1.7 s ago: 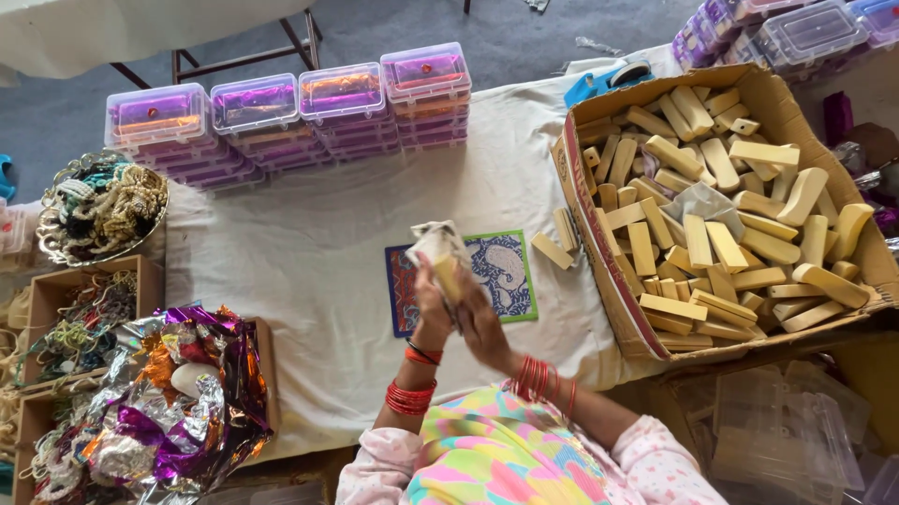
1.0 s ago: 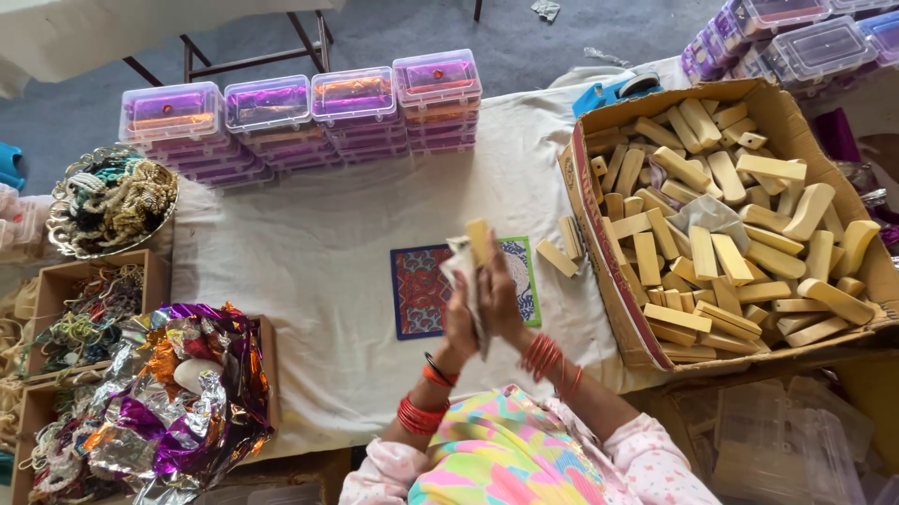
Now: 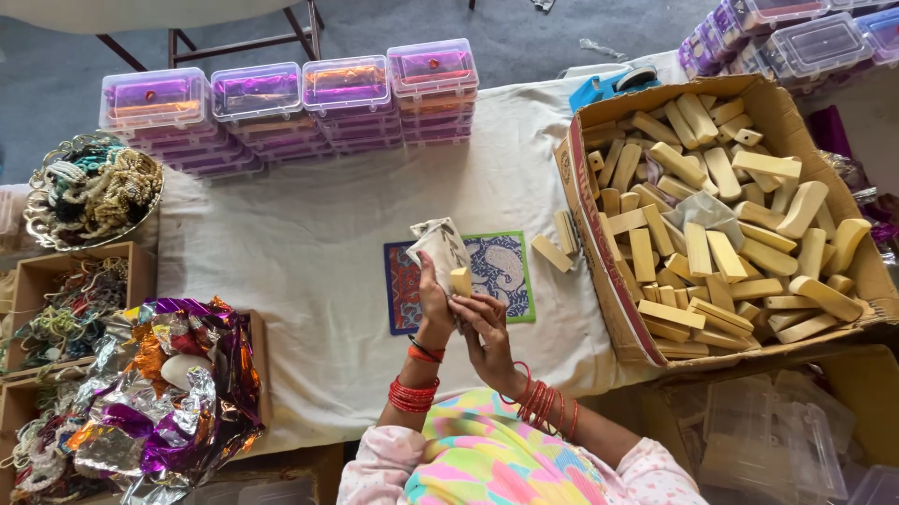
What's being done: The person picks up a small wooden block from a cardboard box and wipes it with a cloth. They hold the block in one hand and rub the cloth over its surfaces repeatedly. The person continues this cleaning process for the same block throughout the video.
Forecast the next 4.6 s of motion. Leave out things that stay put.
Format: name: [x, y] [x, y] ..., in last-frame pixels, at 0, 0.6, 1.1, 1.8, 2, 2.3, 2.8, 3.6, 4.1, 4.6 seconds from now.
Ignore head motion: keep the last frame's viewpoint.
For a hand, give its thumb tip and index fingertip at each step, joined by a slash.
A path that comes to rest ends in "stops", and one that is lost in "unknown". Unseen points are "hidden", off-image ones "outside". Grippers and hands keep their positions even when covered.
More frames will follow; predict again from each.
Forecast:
white patterned cloth: [440, 252] [435, 248] [447, 255] [442, 247] [474, 275] [451, 252] [488, 278] [451, 256] [473, 272] [500, 301]
small pale wooden block: [461, 285] [459, 291] [469, 276] [466, 292] [491, 240] [472, 273] [502, 238] [472, 303] [492, 265] [516, 234]
left hand: [419, 256]/[452, 242] [411, 254]/[448, 238] [434, 269]/[463, 249] [421, 256]/[450, 239] [468, 284]/[494, 270] [442, 268]/[466, 250] [478, 286]/[504, 268] [432, 269]/[469, 257] [462, 286]/[497, 275] [486, 301]/[514, 289]
right hand: [462, 321]/[454, 301] [462, 313]/[467, 278] [474, 297]/[480, 263] [468, 320]/[470, 284] [493, 264]/[496, 226] [478, 305]/[481, 267] [508, 260]/[513, 224] [482, 337]/[477, 309] [498, 294]/[505, 260] [516, 259]/[528, 226]

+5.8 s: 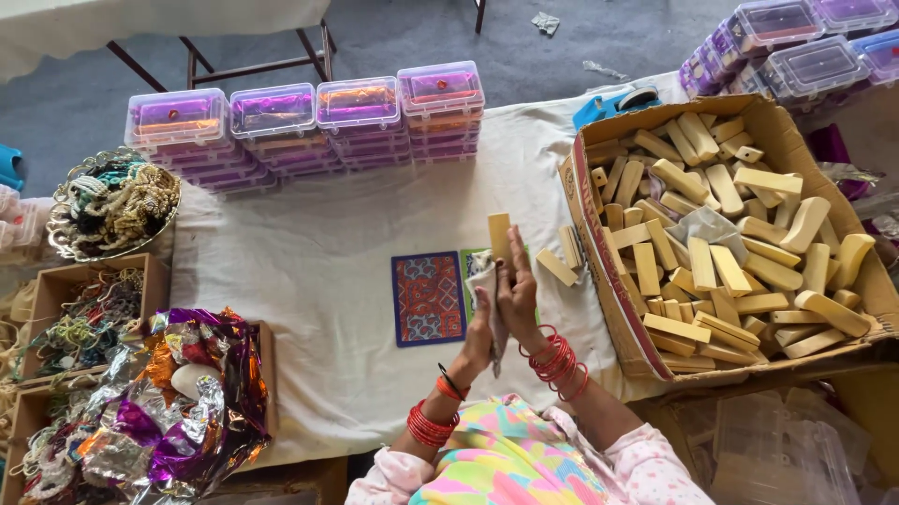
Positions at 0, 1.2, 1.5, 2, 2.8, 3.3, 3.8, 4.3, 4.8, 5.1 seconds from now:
white patterned cloth: [486, 295] [498, 296] [448, 255] [464, 269] [445, 263] [457, 263] [465, 276] [483, 298] [468, 281] [450, 268]
small pale wooden block: [500, 238] [515, 244] [472, 313] [485, 270] [464, 313] [478, 288] [488, 268] [503, 255] [490, 268] [480, 296]
left hand: [474, 291]/[502, 276] [490, 301]/[510, 289] [429, 268]/[448, 247] [449, 275]/[482, 262] [422, 263]/[454, 248] [439, 268]/[472, 255] [450, 276]/[483, 264] [468, 287]/[496, 273] [457, 282]/[485, 269] [434, 268]/[476, 263]
right hand: [503, 264]/[515, 229] [514, 261]/[527, 233] [477, 335]/[483, 304] [488, 296]/[494, 262] [467, 339]/[474, 305] [483, 316]/[493, 280] [486, 288]/[501, 256] [497, 274]/[513, 241] [487, 290]/[500, 257] [481, 314]/[496, 281]

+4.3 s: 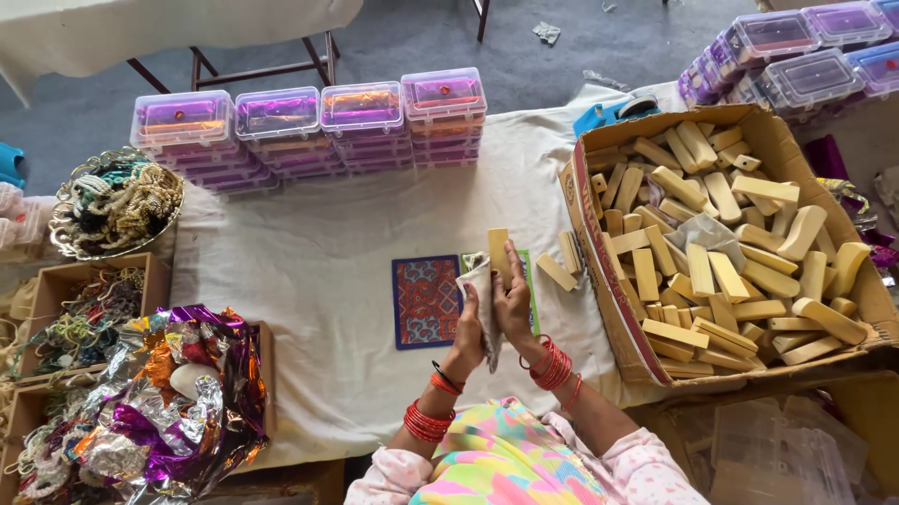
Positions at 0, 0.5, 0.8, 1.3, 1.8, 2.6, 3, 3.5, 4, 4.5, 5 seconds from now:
white patterned cloth: [480, 297] [465, 280] [448, 267] [469, 279] [477, 287] [463, 274] [475, 284] [448, 265] [447, 268] [460, 270] [483, 296]
small pale wooden block: [500, 255] [488, 268] [478, 295] [489, 260] [496, 253] [485, 272] [494, 256] [468, 293] [463, 322] [481, 277] [494, 247]
left hand: [466, 287]/[494, 273] [455, 281]/[483, 269] [431, 267]/[474, 263] [458, 281]/[483, 266] [468, 287]/[490, 270] [457, 280]/[482, 265] [469, 294]/[487, 273] [433, 275]/[465, 262] [422, 266]/[454, 251] [445, 274]/[480, 260] [472, 293]/[498, 278]
right hand: [495, 273]/[510, 241] [484, 289]/[497, 256] [478, 313]/[493, 281] [488, 274]/[503, 243] [493, 273]/[507, 238] [490, 288]/[494, 261] [494, 275]/[496, 247] [474, 319]/[473, 288] [470, 344]/[471, 312] [486, 301]/[490, 269] [499, 267]/[504, 234]

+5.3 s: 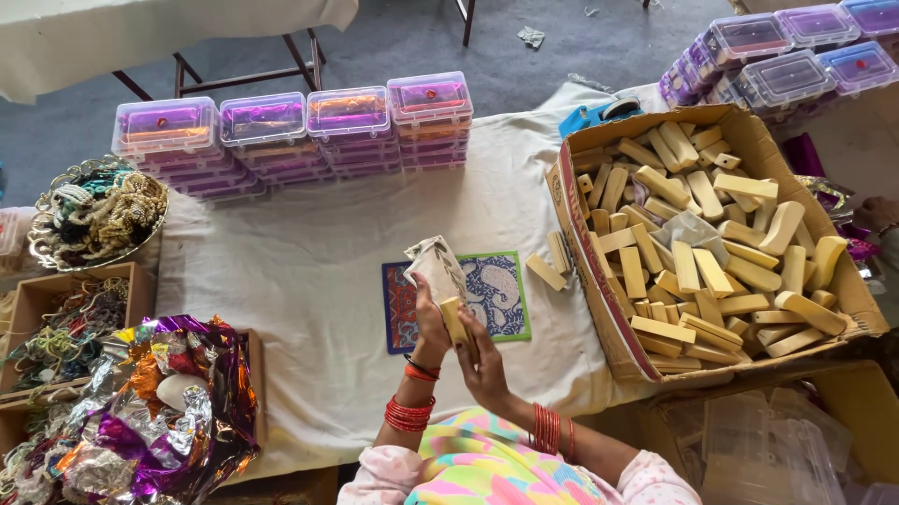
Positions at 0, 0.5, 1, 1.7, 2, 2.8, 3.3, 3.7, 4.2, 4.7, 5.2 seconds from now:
white patterned cloth: [437, 271] [434, 278] [452, 302] [445, 257] [476, 279] [489, 286] [492, 288] [458, 258] [460, 261] [496, 305] [459, 266]
small pale wooden block: [454, 320] [446, 320] [468, 276] [459, 297] [498, 246] [510, 247] [514, 234] [464, 314] [477, 302] [537, 248] [481, 300]
left hand: [411, 274]/[444, 259] [416, 286]/[447, 274] [438, 302]/[471, 295] [424, 260]/[462, 252] [463, 279]/[495, 268] [479, 280]/[508, 269] [481, 277]/[505, 263] [428, 253]/[464, 240] [438, 263]/[471, 256] [469, 282]/[503, 276] [442, 270]/[468, 263]
right hand: [461, 342]/[462, 311] [450, 340]/[461, 305] [468, 297]/[483, 266] [466, 314]/[474, 281] [502, 265]/[512, 234] [514, 269]/[525, 236] [512, 256]/[527, 225] [475, 338]/[477, 307] [479, 329]/[488, 295] [534, 257]/[546, 233] [483, 329]/[489, 297]

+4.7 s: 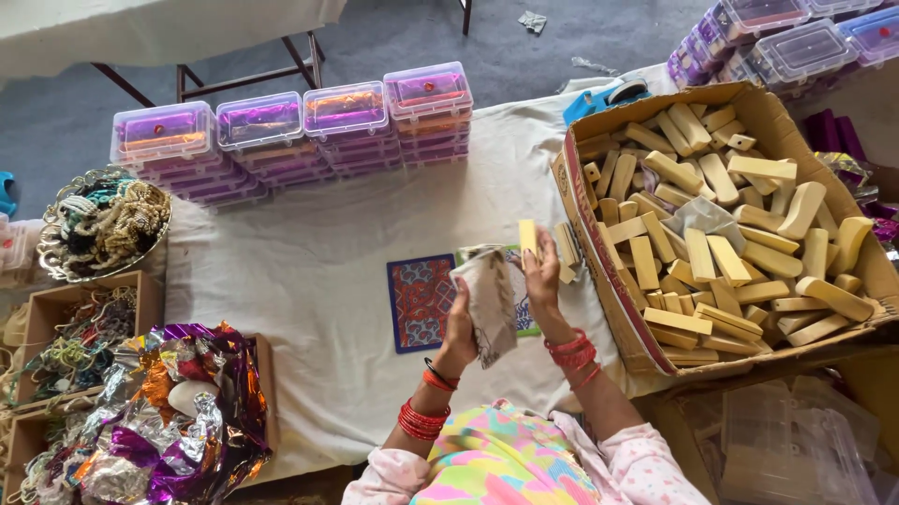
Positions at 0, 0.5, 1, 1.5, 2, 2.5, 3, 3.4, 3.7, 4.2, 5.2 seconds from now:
white patterned cloth: [487, 300] [449, 261] [442, 255] [463, 273] [497, 302] [486, 292] [457, 256] [457, 261] [478, 284] [450, 263] [472, 289]
small pale wooden block: [528, 240] [470, 296] [468, 307] [487, 274] [512, 250] [506, 255] [478, 284] [480, 296] [499, 267] [472, 313] [492, 270]
left hand: [458, 278]/[494, 270] [432, 266]/[459, 258] [421, 261]/[449, 246] [455, 284]/[484, 270] [486, 302]/[506, 285] [475, 299]/[499, 285] [434, 274]/[472, 262] [448, 279]/[473, 268] [468, 290]/[494, 275] [428, 276]/[465, 264] [467, 297]/[489, 281]
right hand: [524, 249]/[537, 224] [474, 326]/[478, 292] [472, 340]/[477, 303] [490, 303]/[497, 268] [510, 280]/[524, 242] [505, 281]/[519, 245] [483, 314]/[492, 279] [484, 320]/[496, 287] [501, 293]/[514, 262] [471, 339]/[481, 305] [494, 296]/[513, 262]

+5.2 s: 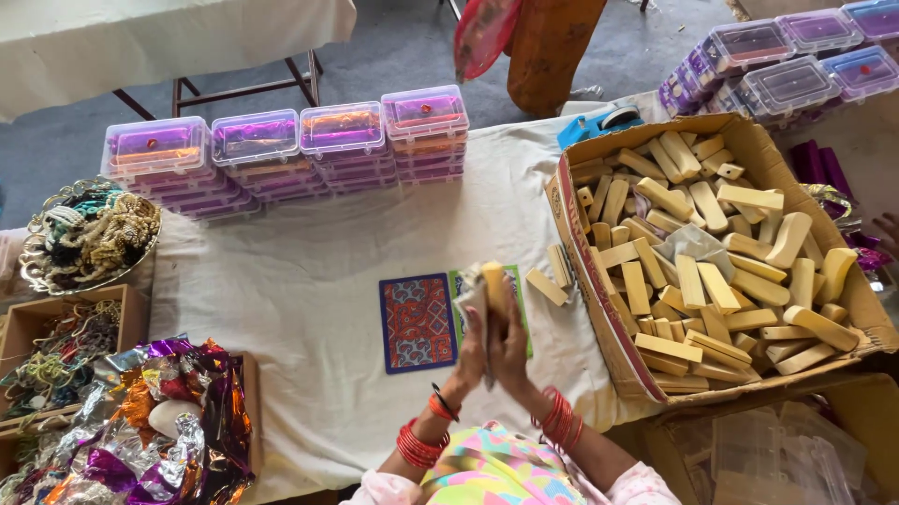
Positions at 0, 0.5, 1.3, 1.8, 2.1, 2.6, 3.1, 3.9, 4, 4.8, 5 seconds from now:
white patterned cloth: [473, 306] [486, 316] [471, 302] [487, 316] [434, 288] [477, 334] [446, 328] [473, 311] [466, 288] [461, 296] [494, 352]
small pale wooden block: [494, 288] [506, 267] [487, 283] [496, 255] [458, 336] [634, 105] [483, 298] hidden hidden hidden hidden
small pale wooden block: [546, 286] [546, 286] [546, 286] [546, 286] [546, 286] [546, 286] [546, 286] [497, 300] [488, 309] [486, 332] [483, 329]
left hand: [469, 314]/[490, 298] [479, 330]/[490, 313] [464, 315]/[483, 300] [472, 313]/[499, 304] [416, 297]/[451, 287] [449, 314]/[485, 309] [420, 313]/[443, 299] [468, 312]/[481, 301] [466, 309]/[485, 294] [451, 312]/[484, 300] [449, 320]/[486, 302]
right hand: [496, 313]/[515, 280] [500, 284]/[523, 250] [489, 309]/[504, 276] [495, 272]/[509, 240] [461, 352]/[469, 319] [629, 115]/[662, 87] [494, 294]/[492, 266] [504, 308]/[508, 280] [494, 328]/[502, 297] [486, 351]/[499, 311] [510, 290]/[546, 247]

